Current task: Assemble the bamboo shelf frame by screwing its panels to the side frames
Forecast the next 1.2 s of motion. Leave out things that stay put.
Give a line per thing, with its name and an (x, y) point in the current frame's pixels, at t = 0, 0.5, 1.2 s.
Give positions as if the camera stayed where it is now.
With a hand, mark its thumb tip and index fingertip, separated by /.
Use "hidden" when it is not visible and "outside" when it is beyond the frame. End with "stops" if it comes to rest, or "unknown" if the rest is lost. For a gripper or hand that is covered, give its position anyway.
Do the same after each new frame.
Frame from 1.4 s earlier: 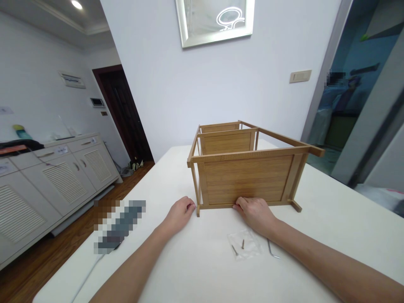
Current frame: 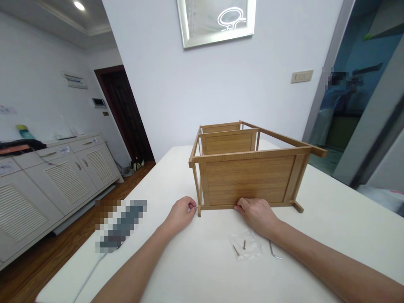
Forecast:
left hand: (192, 207)/(195, 208) (190, 207)/(194, 209) (193, 193)/(192, 194)
right hand: (238, 204)/(242, 208) (238, 203)/(242, 208) (226, 183)/(226, 183)

